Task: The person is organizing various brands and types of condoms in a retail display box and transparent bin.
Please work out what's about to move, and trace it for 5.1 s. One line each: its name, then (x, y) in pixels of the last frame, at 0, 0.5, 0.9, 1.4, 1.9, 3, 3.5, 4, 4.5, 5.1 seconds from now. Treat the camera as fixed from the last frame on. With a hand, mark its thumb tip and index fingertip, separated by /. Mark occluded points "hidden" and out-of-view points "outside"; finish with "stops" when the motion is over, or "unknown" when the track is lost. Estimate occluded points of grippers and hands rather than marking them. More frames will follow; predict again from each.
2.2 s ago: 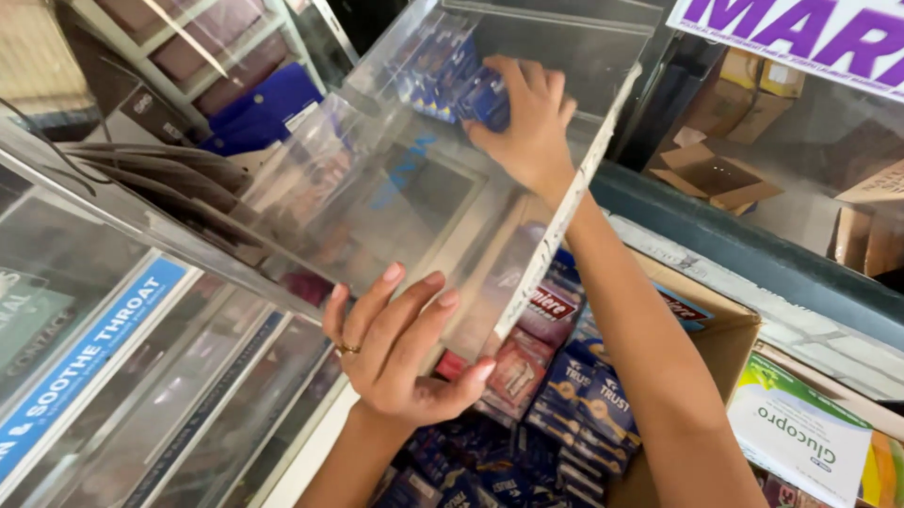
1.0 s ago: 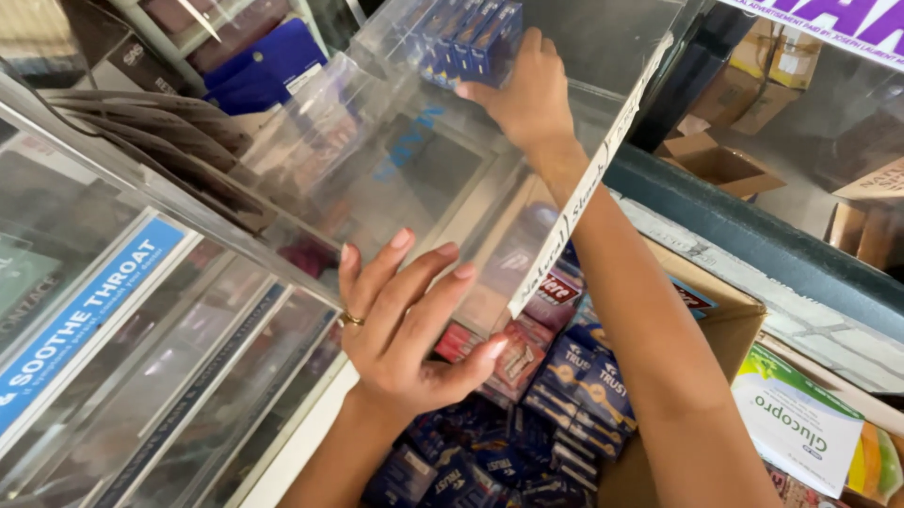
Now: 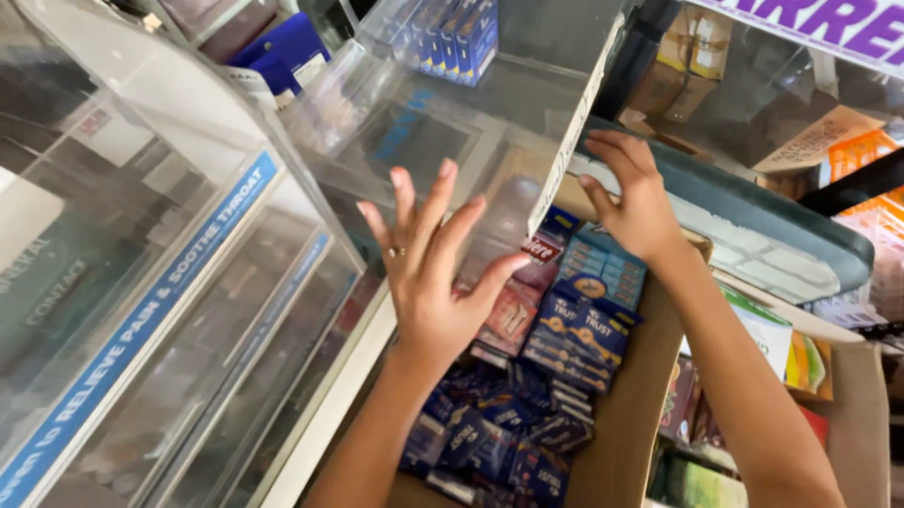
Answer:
pair of blue Trust condom packs: hidden hidden hidden hidden hidden (453, 349) (449, 347) (444, 336) (464, 366) (477, 368)
left hand: (522, 255)/(481, 202) (436, 352)/(436, 346) (463, 338)/(461, 329) (463, 342)/(464, 334) (467, 345)/(470, 335) (467, 347)/(447, 285) (471, 341)/(459, 317) (461, 325)/(453, 300) (492, 359)/(485, 319) (496, 378)/(488, 308)
right hand: (579, 185)/(586, 150) (513, 369)/(509, 352) (462, 451)/(458, 391) (513, 388)/(486, 369) (473, 415)/(448, 408) (487, 371)/(483, 345) (425, 451)/(410, 415) (423, 464)/(410, 416) (556, 383)/(552, 360) (502, 414)/(505, 327)

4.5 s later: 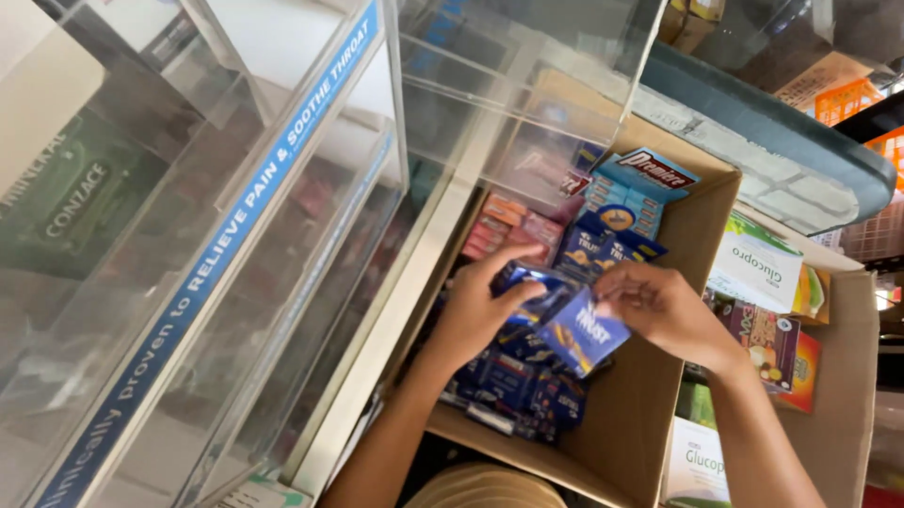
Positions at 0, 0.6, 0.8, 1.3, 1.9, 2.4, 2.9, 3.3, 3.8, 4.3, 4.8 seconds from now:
pair of blue Trust condom packs: (534, 292) (552, 294) (573, 292) (607, 286) (660, 196) (658, 15) outside outside outside outside hidden
left hand: (539, 289)/(531, 248) (544, 307)/(533, 237) (564, 309)/(543, 230) (569, 331)/(586, 236) (585, 276)/(595, 225) (571, 214)/(564, 166) (565, 212)/(566, 181) (564, 210)/(564, 178) (568, 217)/(574, 177) (579, 214)/(580, 166) (530, 254)/(529, 227)
right hand: (596, 314)/(590, 291) (549, 342)/(560, 255) (563, 337)/(587, 233) (614, 280)/(604, 241) (668, 214)/(661, 186) (662, 43)/(657, 35) outside outside (549, 19)/outside (637, 145)/(642, 116) (532, 312)/(522, 293)

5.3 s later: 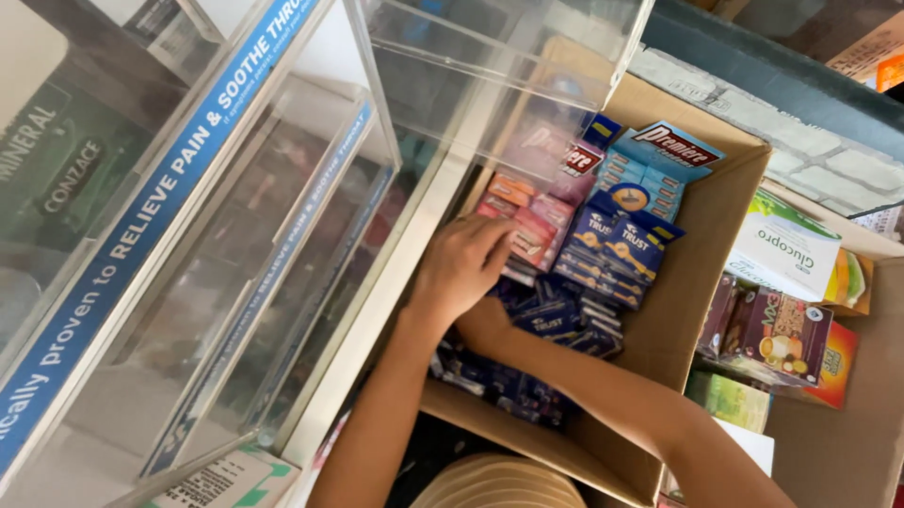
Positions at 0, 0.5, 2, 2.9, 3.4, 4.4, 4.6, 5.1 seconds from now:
blue Trust condom pack with orange stripe: hidden (531, 282) (614, 232) (613, 236) (609, 239) (612, 228) stops
dark blue Trust condom pack: hidden hidden hidden hidden (540, 351) (545, 278) (529, 277) (529, 277)
left hand: (508, 237)/(508, 227) (528, 251)/(522, 214) (578, 313)/(556, 272) (489, 376)/(503, 354) (533, 329)/(526, 319) (521, 305)/(545, 282) (518, 343)/(521, 323) (508, 332)/(485, 330)
right hand: (454, 318)/(452, 308) (546, 270)/(527, 248) (624, 216)/(628, 198) (621, 220)/(626, 203) (617, 222)/(617, 204) (625, 210)/(623, 194) stops

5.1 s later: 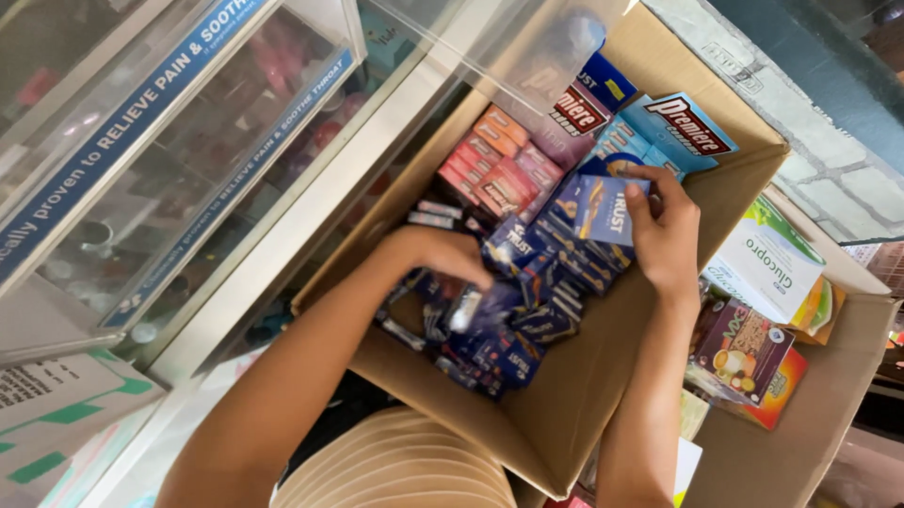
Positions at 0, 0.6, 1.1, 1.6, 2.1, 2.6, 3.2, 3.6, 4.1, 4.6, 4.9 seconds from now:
blue Trust condom pack with orange stripe: (610, 210) (696, 191) (682, 193) (674, 194) (659, 193) (651, 204) (654, 208) (607, 238) (611, 225) (588, 228) (587, 220)
glossy blue Trust condom pack: (477, 306) (516, 258) (556, 238) (569, 274) (580, 303) stops
blue Trust condom pack: hidden hidden hidden hidden hidden hidden (599, 262) (558, 231) (572, 213) (589, 216) (589, 203)
left hand: (473, 295)/(450, 288) (505, 255)/(504, 252) (534, 301)/(567, 179) (558, 328)/(602, 253) (486, 365)/(506, 359) (501, 381)/(505, 376) (562, 232)/(581, 244) (577, 202)/(575, 160) (571, 212)/(571, 183) (581, 232)/(585, 206) (576, 217)/(573, 161)
right hand: (628, 187)/(630, 175) (749, 181)/(743, 170) (735, 181)/(730, 172) (722, 177)/(715, 171) (701, 172)/(694, 168) (688, 181)/(682, 178) (688, 184)/(677, 177) (631, 211)/(623, 195) (640, 205)/(648, 184) (604, 218)/(623, 181) (612, 219)/(627, 182)

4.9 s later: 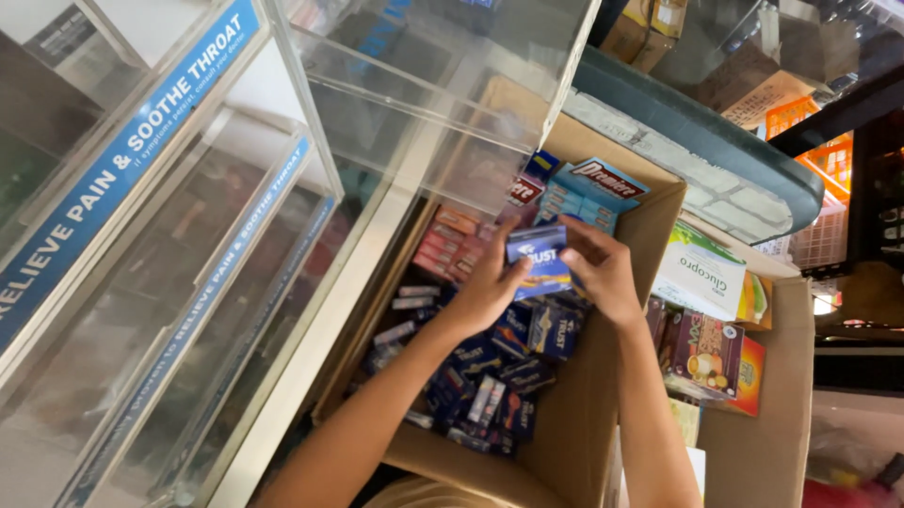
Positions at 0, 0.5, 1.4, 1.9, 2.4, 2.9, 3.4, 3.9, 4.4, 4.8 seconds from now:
blue Trust condom pack with orange stripe: (540, 262) (532, 270) (568, 276) (637, 78) outside outside outside outside stops
blue Trust condom pack: (537, 248) (532, 259) (579, 262) (622, 78) outside outside outside outside stops
left hand: (530, 262)/(513, 216) (523, 257)/(508, 220) (552, 279)/(563, 225) (490, 257)/(496, 250) (516, 279)/(505, 254) (514, 267)/(503, 234) (522, 272)/(507, 255) (522, 268)/(510, 243) (521, 268)/(511, 261) (522, 269)/(513, 265)
right hand: (560, 256)/(562, 221) (562, 271)/(555, 238) (581, 321)/(548, 246) (590, 124)/(630, 67) (525, 42)/outside (518, 55)/outside (525, 35)/outside (525, 62)/(492, 3) (496, 67)/(453, 8) (437, 54)/(415, 10)

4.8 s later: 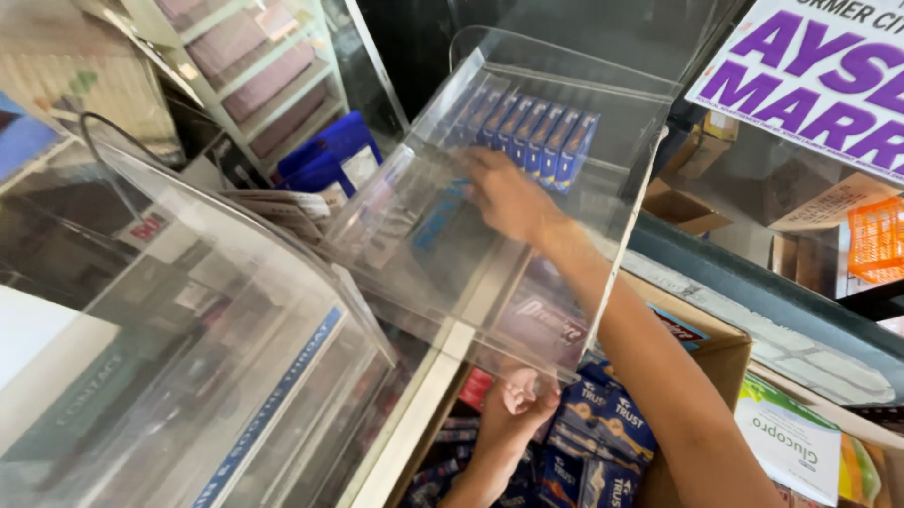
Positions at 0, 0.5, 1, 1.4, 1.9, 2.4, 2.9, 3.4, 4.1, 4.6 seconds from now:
blue Trust condom pack with yellow and white wave: hidden hidden hidden hidden hidden hidden (550, 439) (563, 458) (556, 478) (552, 479)
left hand: (558, 394)/(551, 387) (525, 381)/(540, 363) (537, 380)/(538, 356) (554, 386)/(553, 398) (486, 476)/(486, 462) (484, 462)/(486, 464) (547, 447)/(542, 411) (532, 455)/(553, 418) (503, 478)/(547, 414) (496, 480)/(544, 422)
right hand: (474, 192)/(455, 160) (463, 187)/(439, 153) (607, 279)/(594, 248) (592, 474)/(575, 444) (591, 450)/(587, 437) (607, 440)/(604, 431) (616, 435)/(615, 434) (606, 444)/(605, 434) (601, 458)/(593, 443) (598, 456)/(587, 439)

